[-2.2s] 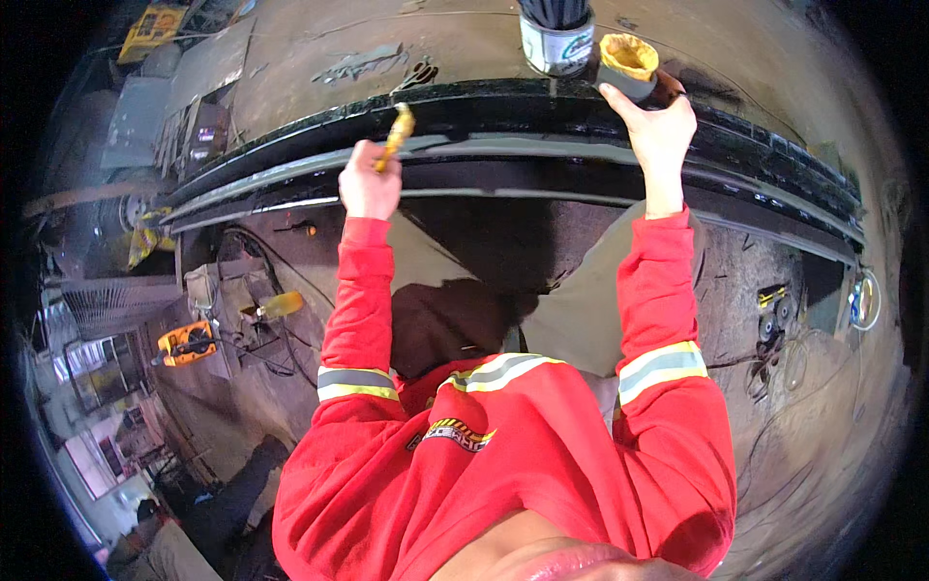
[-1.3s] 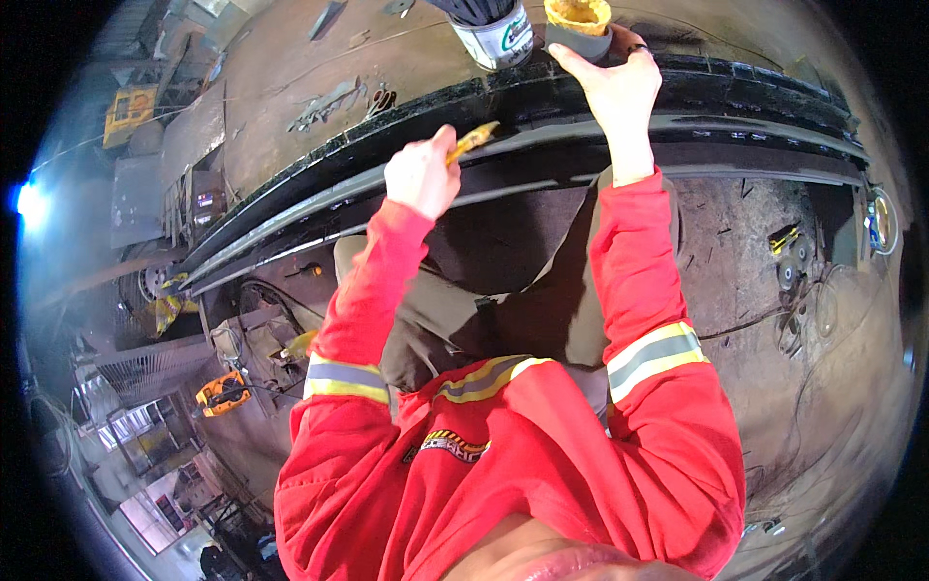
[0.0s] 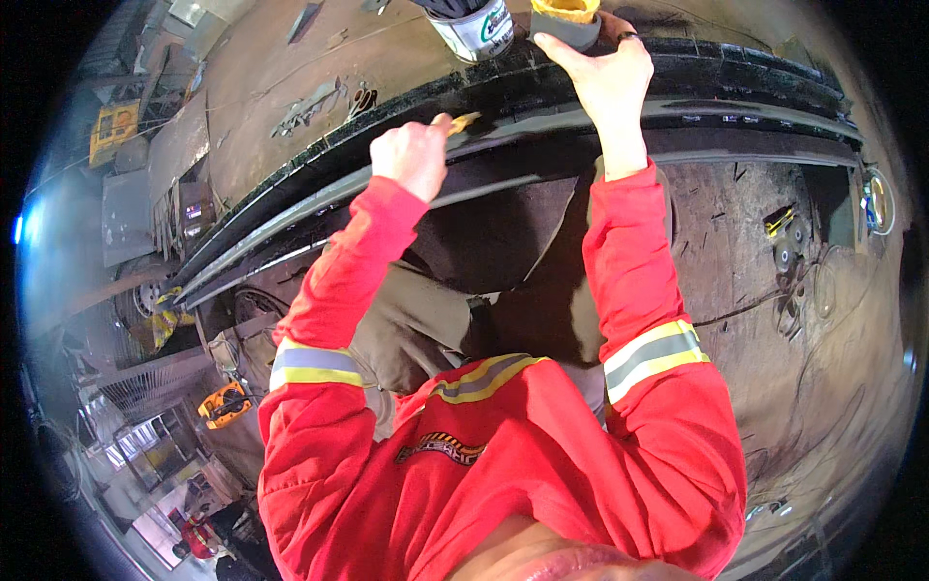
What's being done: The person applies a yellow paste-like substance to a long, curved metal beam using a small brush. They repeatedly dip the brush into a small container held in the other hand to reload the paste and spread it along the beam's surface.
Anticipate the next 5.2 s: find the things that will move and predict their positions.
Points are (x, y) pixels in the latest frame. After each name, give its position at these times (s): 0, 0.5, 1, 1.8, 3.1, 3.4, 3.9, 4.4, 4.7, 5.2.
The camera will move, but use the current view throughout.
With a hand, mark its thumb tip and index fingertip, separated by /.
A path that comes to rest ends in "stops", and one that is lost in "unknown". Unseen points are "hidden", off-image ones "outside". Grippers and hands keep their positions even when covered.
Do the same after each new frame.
small yellow paintbrush: (457, 125) (462, 121) (454, 129) (414, 119) (369, 171) (382, 168) (286, 226) (306, 191) (330, 187) (345, 172)
small dark cup of yellow paste: (566, 20) (563, 22) (556, 18) (558, 21) (504, 64) (480, 63) (528, 60) (536, 66) (539, 62) (514, 87)
left hand: (433, 148)/(437, 137) (433, 147)/(435, 137) (440, 149)/(427, 150) (398, 140)/(389, 129) (356, 196)/(345, 197) (376, 192)/(366, 188) (285, 245)/(278, 252) (312, 209)/(301, 216) (333, 207)/(322, 213) (344, 194)/(333, 201)
right hand: (541, 36)/(593, 16) (538, 40)/(586, 17) (531, 43)/(576, 20) (532, 48)/(572, 27) (494, 100)/(531, 57) (471, 98)/(501, 56) (513, 89)/(531, 47) (519, 97)/(536, 53) (524, 97)/(545, 55) (502, 124)/(518, 73)

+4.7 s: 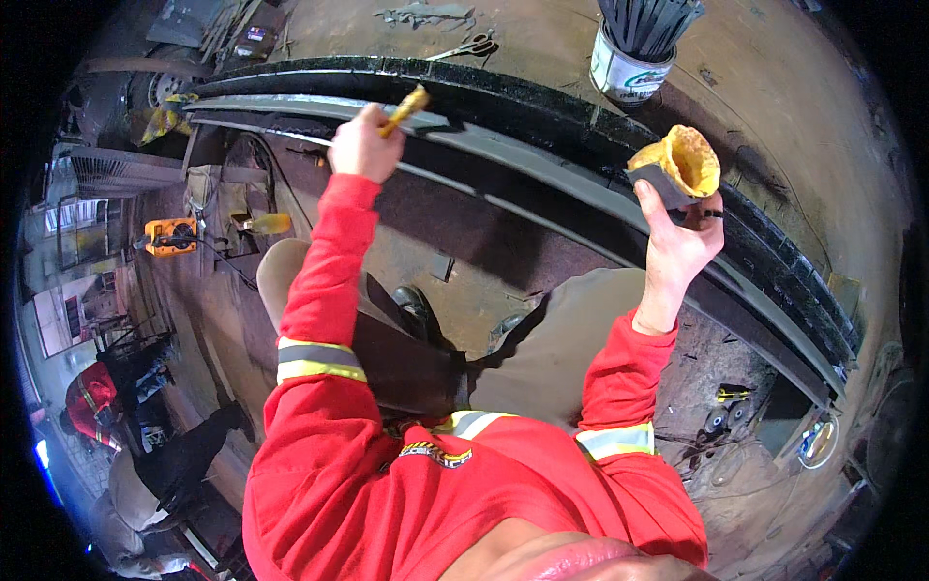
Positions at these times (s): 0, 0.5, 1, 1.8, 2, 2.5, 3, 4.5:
small yellow paintbrush: (405, 109) (432, 110) (274, 107) (252, 98) (261, 92) (253, 61) (300, 64) (303, 87)
small dark cup of yellow paste: (675, 168) (641, 173) (382, 116) (314, 102) (317, 93) (357, 61) (370, 47) (400, 38)
left hand: (395, 129)/(381, 127) (417, 129)/(402, 128) (259, 109)/(255, 97) (236, 101)/(248, 98) (245, 100)/(254, 100) (228, 76)/(234, 84) (269, 76)/(272, 84) (298, 98)/(293, 100)
right hand: (640, 185)/(683, 166) (608, 193)/(653, 163) (380, 138)/(393, 93) (310, 129)/(320, 91) (311, 118)/(329, 83) (340, 86)/(381, 61) (344, 72)/(395, 52) (373, 57)/(418, 36)

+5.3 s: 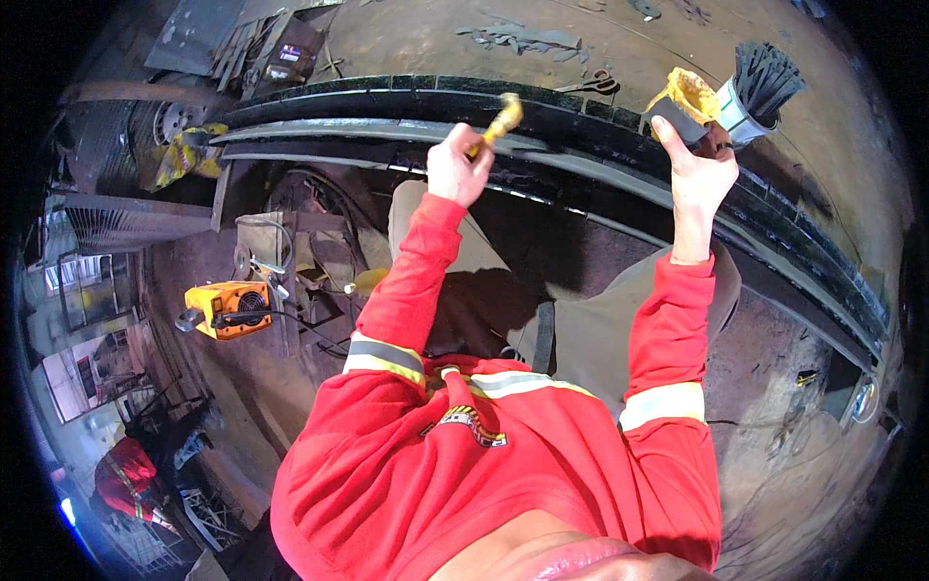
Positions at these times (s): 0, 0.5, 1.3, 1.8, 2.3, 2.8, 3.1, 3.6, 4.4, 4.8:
small yellow paintbrush: (498, 125) (487, 120) (582, 151) (522, 121) (572, 158) (573, 153) (567, 126) (655, 84) (603, 90) (610, 33)
small dark cup of yellow paste: (682, 106) (680, 102) (701, 104) (708, 107) (705, 105) (710, 106) (705, 107) (667, 111) (656, 110) (643, 107)
left hand: (489, 147)/(476, 146) (481, 140)/(469, 139) (571, 164)/(559, 155) (502, 139)/(487, 139) (554, 170)/(543, 162) (560, 163)/(550, 155) (557, 148)/(542, 145) (613, 64)/(611, 40) (566, 75)/(554, 87) (546, 53)/(550, 63)
right hand: (659, 117)/(689, 105) (655, 116)/(685, 105) (676, 116)/(702, 109) (680, 117)/(704, 112) (680, 116)/(705, 112) (683, 117)/(710, 114) (682, 114)/(715, 113) (647, 135)/(692, 106) (634, 133)/(679, 108) (627, 134)/(670, 109)

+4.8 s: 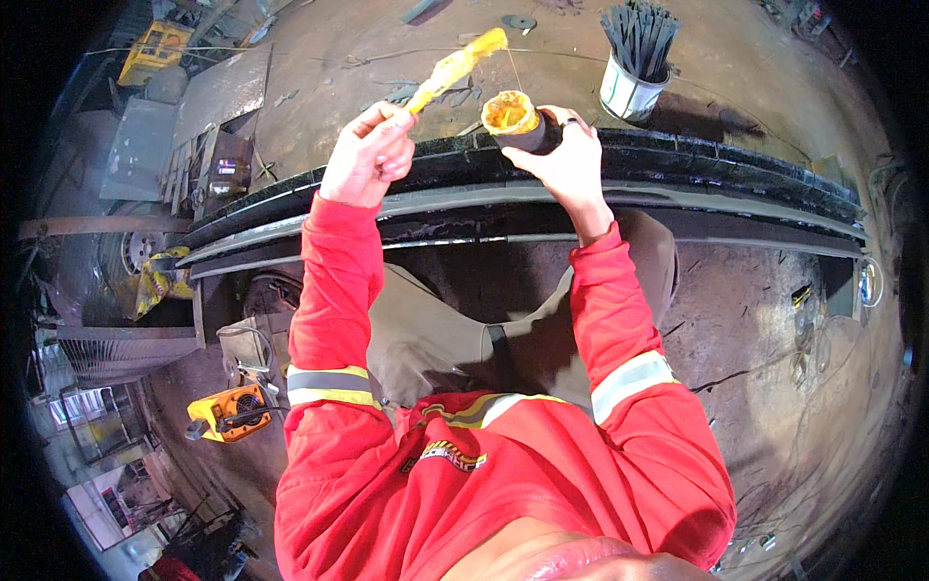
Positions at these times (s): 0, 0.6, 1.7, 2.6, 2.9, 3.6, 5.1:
small yellow paintbrush: (447, 74) (314, 85) (439, 184) (401, 180) (406, 193) (409, 149) (463, 168)
small dark cup of yellow paste: (515, 122) (549, 107) (564, 96) (562, 100) stops
left hand: (401, 116)/(408, 123) (298, 125)/(309, 125) (424, 200)/(416, 198) (389, 203)/(380, 214) (401, 207)/(390, 212) (385, 145)/(367, 146) (454, 182)/(437, 193)
right hand: (510, 152)/(541, 112) (537, 133)/(575, 107) (547, 120)/(590, 99) (545, 124)/(587, 101) stops

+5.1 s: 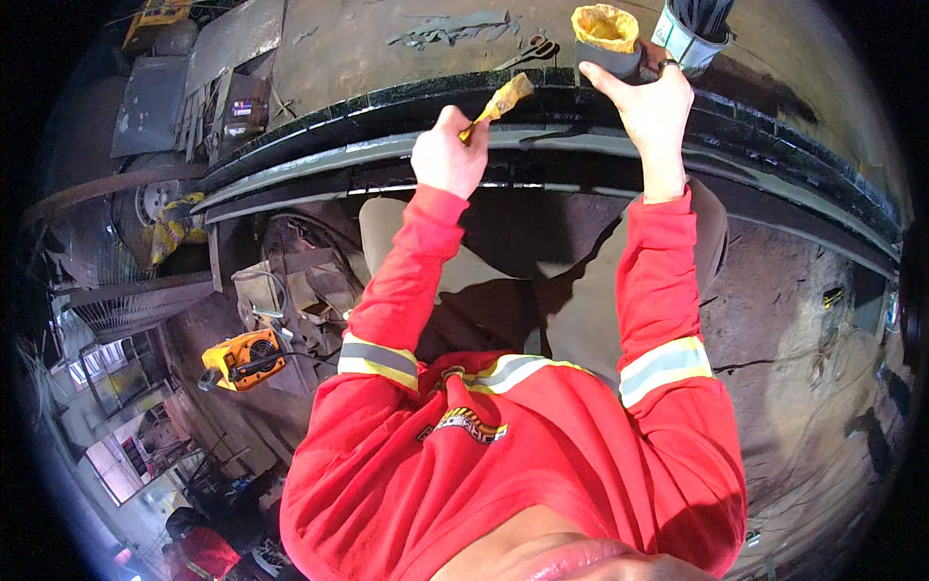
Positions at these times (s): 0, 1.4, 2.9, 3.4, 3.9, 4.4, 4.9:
small yellow paintbrush: (496, 106) (339, 148) (326, 136) (347, 88) (444, 90) (484, 120) (484, 104)
left hand: (485, 122)/(465, 132) (329, 155)/(321, 169) (322, 145)/(310, 160) (343, 121)/(342, 123) (426, 112)/(421, 113) (465, 138)/(450, 142) (469, 118)/(453, 118)
right hand: (587, 67)/(635, 49) (583, 66)/(618, 46) (576, 67)/(610, 43) (575, 72)/(617, 47) (595, 68)/(640, 50) (598, 71)/(645, 55) (588, 72)/(634, 48)

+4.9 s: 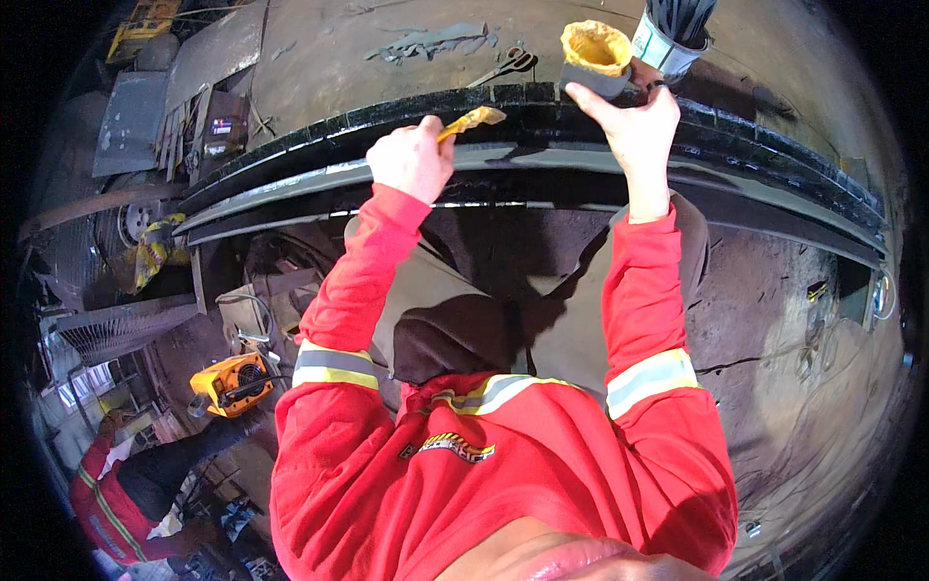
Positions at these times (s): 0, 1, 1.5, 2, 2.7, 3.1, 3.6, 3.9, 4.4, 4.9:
small yellow paintbrush: (466, 122) (463, 85) (433, 80) (458, 95) (423, 59) (424, 117) (223, 62) (296, 77) (303, 124) (272, 136)
small dark cup of yellow paste: (595, 60) (520, 97) (524, 91) (526, 86) (514, 89) (533, 79) (554, 73) (571, 78) (590, 85) (585, 80)
left hand: (451, 137)/(435, 138) (428, 95)/(443, 70) (393, 108)/(392, 98) (436, 136)/(428, 113) (379, 110)/(379, 88) (398, 151)/(393, 133) (207, 114)/(215, 88) (270, 125)/(271, 111) (272, 154)/(279, 154) (245, 174)/(254, 173)
right hand: (571, 89)/(617, 62) (523, 126)/(548, 75) (525, 120)/(552, 72) (520, 120)/(551, 71) (514, 124)/(547, 77) (526, 111)/(562, 75) (540, 99)/(580, 71) (553, 101)/(593, 77) (562, 107)/(603, 80) (550, 95)/(595, 65)

